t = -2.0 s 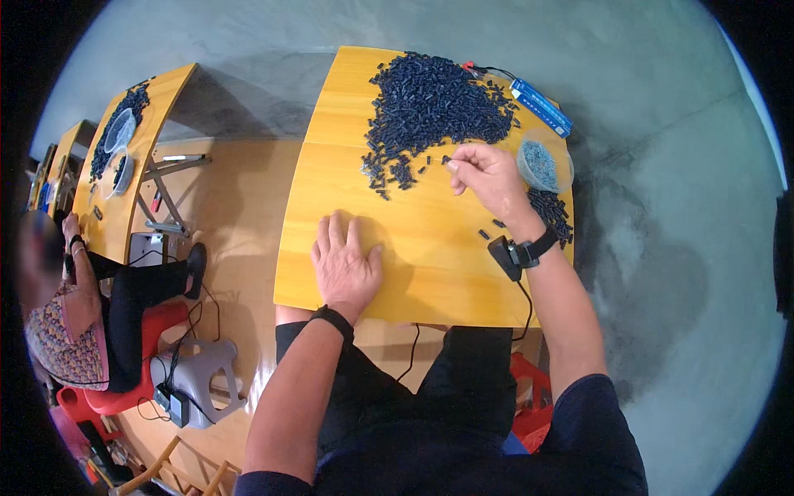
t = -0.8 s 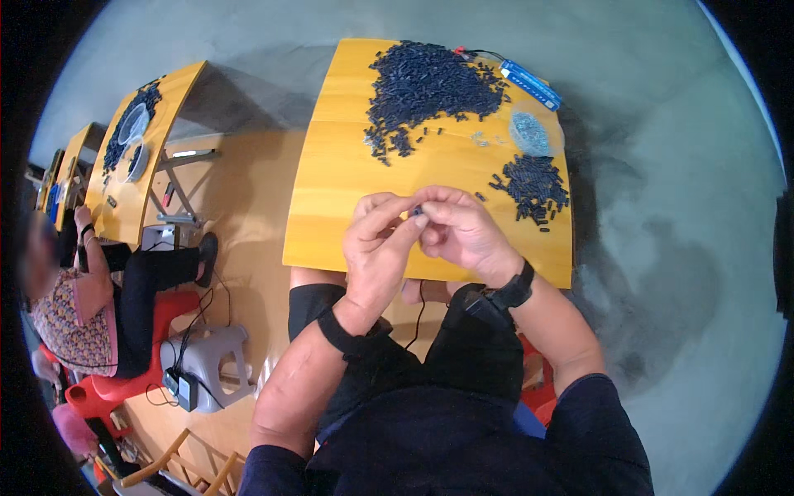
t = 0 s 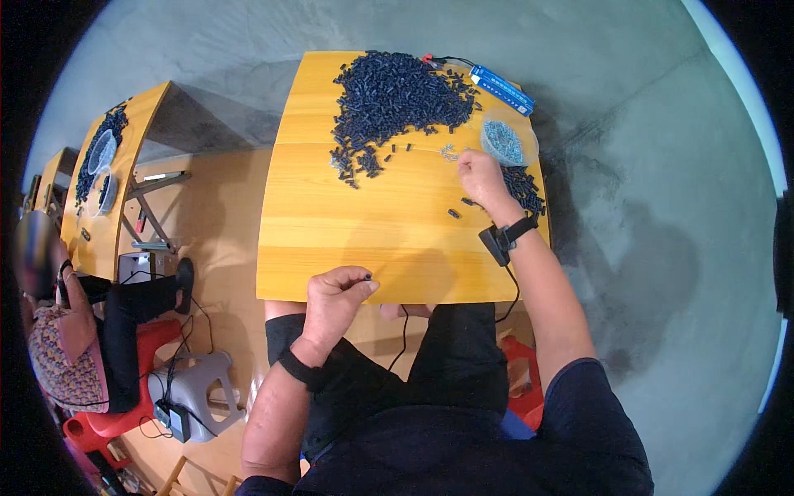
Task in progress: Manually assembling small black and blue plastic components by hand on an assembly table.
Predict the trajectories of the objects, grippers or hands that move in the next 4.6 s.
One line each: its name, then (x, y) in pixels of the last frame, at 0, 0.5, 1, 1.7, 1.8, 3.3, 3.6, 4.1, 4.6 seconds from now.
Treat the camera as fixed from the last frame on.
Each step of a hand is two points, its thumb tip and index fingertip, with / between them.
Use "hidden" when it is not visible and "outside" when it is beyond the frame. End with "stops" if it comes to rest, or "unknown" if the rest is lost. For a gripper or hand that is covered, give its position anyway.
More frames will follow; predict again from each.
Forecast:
small black plastic sleeve: (367, 277) (364, 274) (366, 272) (369, 268) (370, 268) (385, 311) (391, 319) (391, 315) (383, 313)
left hand: (373, 283)/(369, 278) (370, 281)/(366, 277) (370, 280)/(366, 275) (374, 276)/(371, 269) (374, 276)/(371, 269) (391, 322)/(389, 303) (395, 328)/(396, 313) (396, 327)/(397, 309) (391, 322)/(392, 307)
right hand: (460, 167)/(457, 166) (455, 162)/(457, 159) (437, 172)/(436, 169) (442, 197)/(439, 192) (440, 197)/(437, 192) (404, 317)/(390, 315) (409, 333)/(397, 330) (407, 322)/(398, 320) (401, 329)/(384, 325)

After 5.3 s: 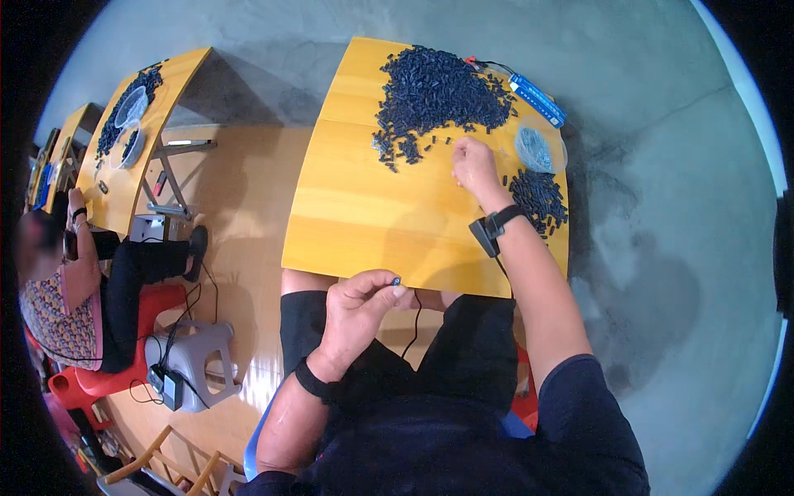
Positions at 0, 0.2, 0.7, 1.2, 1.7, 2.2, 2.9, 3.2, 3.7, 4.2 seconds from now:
small black plastic sleeve: (395, 283) (395, 279) (395, 282) (398, 289) (389, 270) (400, 283) (404, 298) stops
tiny light blue plastic insert: (398, 280) (399, 277) (399, 279) (402, 288) (392, 266) (405, 280) (410, 297) stops
small black plastic cap: hidden hidden hidden hidden (435, 163) (423, 270) (415, 297) stops
left hand: (400, 290)/(400, 280) (402, 288)/(402, 276) (402, 291)/(403, 280) (406, 299)/(405, 290) (396, 281)/(395, 268) (404, 294)/(403, 281) (408, 308)/(407, 297) (410, 310)/(407, 297) (409, 309)/(407, 297) (414, 310)/(412, 302)
right hand: (454, 151)/(454, 153) (449, 140)/(453, 144) (448, 142)/(452, 142) (446, 142)/(447, 141) (439, 160)/(439, 164) (435, 265)/(429, 263) (425, 293)/(422, 293) (426, 293)/(422, 293) (420, 295)/(420, 296) (418, 297)/(417, 297)

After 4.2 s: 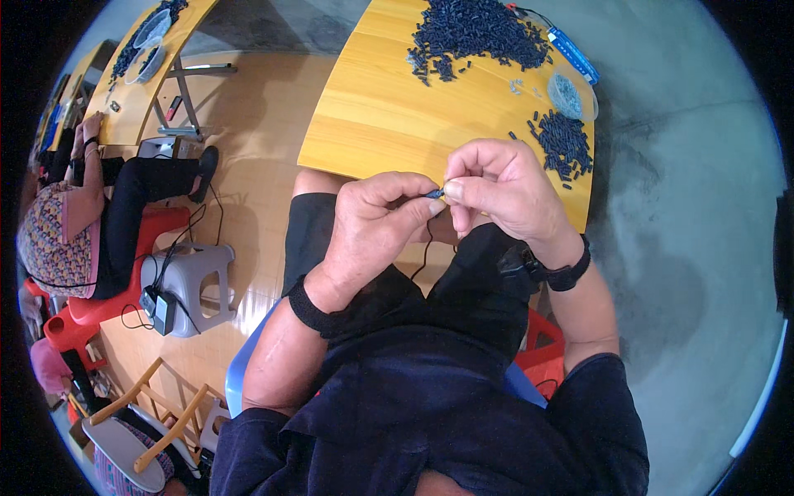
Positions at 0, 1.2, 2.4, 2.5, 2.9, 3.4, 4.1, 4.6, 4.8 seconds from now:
small black plastic sleeve: (433, 193) (426, 182) (424, 185) (428, 186) (437, 192) (446, 187) (449, 185) (456, 184) (458, 184)
small black plastic cap: (443, 190) hidden (432, 181) (436, 182) (444, 189) (454, 184) (457, 181) (463, 181) (465, 182)
left hand: (442, 203)/(440, 195) (430, 190)/(435, 182) (427, 194)/(429, 183) (427, 195)/(431, 182) (439, 199)/(438, 189) (449, 200)/(447, 183) (452, 198)/(449, 180) (456, 197)/(456, 182) (458, 197)/(459, 181)
right hand: (450, 185)/(449, 186) (444, 174)/(440, 175) (442, 167)/(441, 178) (445, 167)/(443, 178) (457, 171)/(455, 183) (468, 170)/(462, 182) (472, 164)/(463, 169) (483, 167)/(472, 173) (483, 169)/(470, 172)

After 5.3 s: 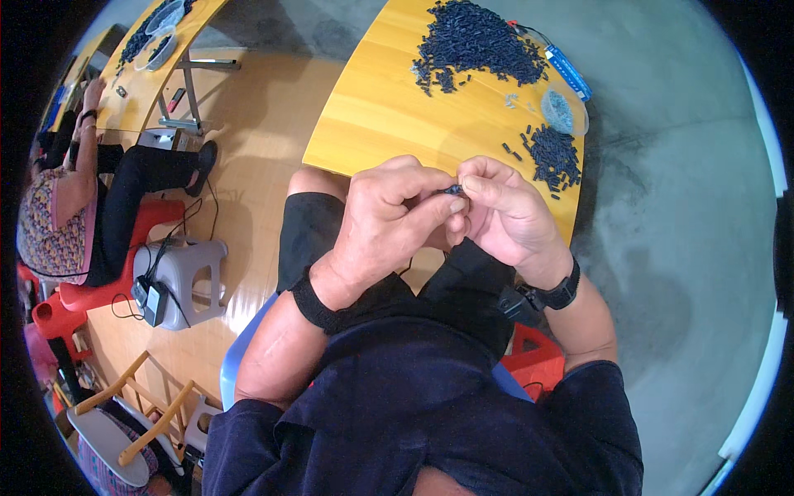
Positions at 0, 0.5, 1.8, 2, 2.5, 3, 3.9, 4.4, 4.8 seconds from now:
small black plastic sleeve: (450, 190) (452, 197) (452, 197) (453, 202) (456, 206) (447, 199) (456, 199) (454, 207) (463, 205)
small black plastic cap: (458, 188) (461, 193) (459, 195) (458, 200) (459, 205) (452, 197) (462, 199) (469, 199) (475, 200)
left hand: (455, 205)/(452, 191) (460, 211)/(456, 197) (451, 208)/(448, 191) (455, 212)/(453, 197) (461, 221)/(466, 205) (456, 210)/(460, 201) (465, 210)/(469, 195) (465, 223)/(475, 206) (454, 215)/(466, 202)
right hand: (474, 178)/(463, 177) (477, 178)/(470, 179) (470, 181)/(451, 211) (468, 186)/(447, 221) (462, 188)/(435, 219) (457, 175)/(436, 215) (474, 178)/(458, 226) (457, 188)/(469, 236) (457, 186)/(441, 226)

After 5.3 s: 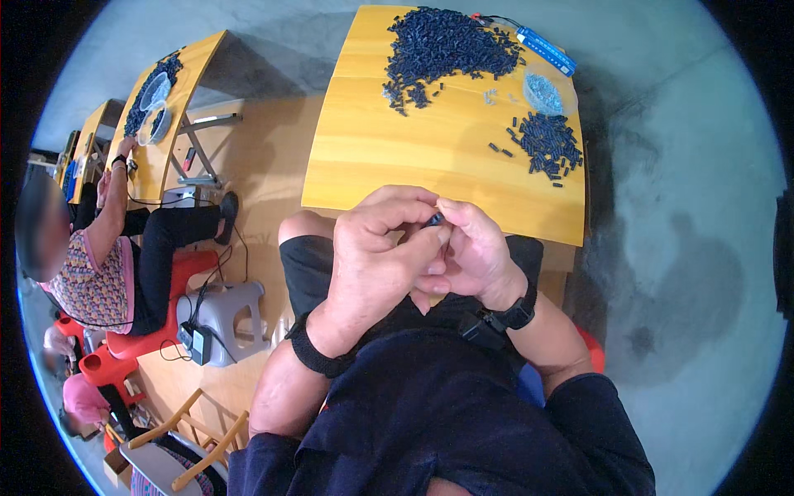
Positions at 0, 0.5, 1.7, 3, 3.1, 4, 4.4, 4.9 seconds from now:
left hand: (440, 230)/(440, 217) (443, 229)/(436, 206) (423, 228)/(425, 215) (427, 230)/(430, 208) (427, 228)/(429, 205) (372, 169)/(353, 148) (376, 166)/(354, 148) (377, 164)/(355, 146)
right hand: (447, 198)/(419, 237) (452, 193)/(430, 239) (434, 202)/(432, 217) (425, 203)/(418, 242) (426, 201)/(419, 239) (487, 146)/(494, 135) (511, 137)/(512, 128) (524, 138)/(526, 130)

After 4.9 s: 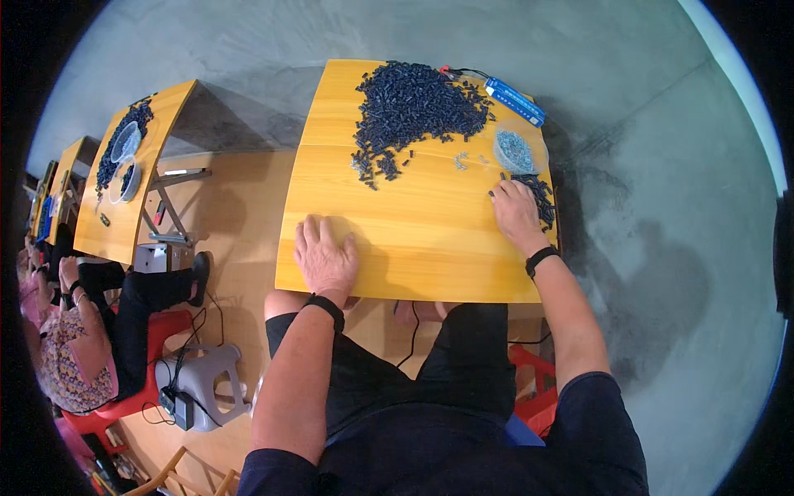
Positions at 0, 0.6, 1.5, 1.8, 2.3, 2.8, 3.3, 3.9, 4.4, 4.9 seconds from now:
right hand: (495, 200)/(497, 191) (502, 195)/(502, 186) (403, 170)/(417, 149) (395, 175)/(410, 153) unknown

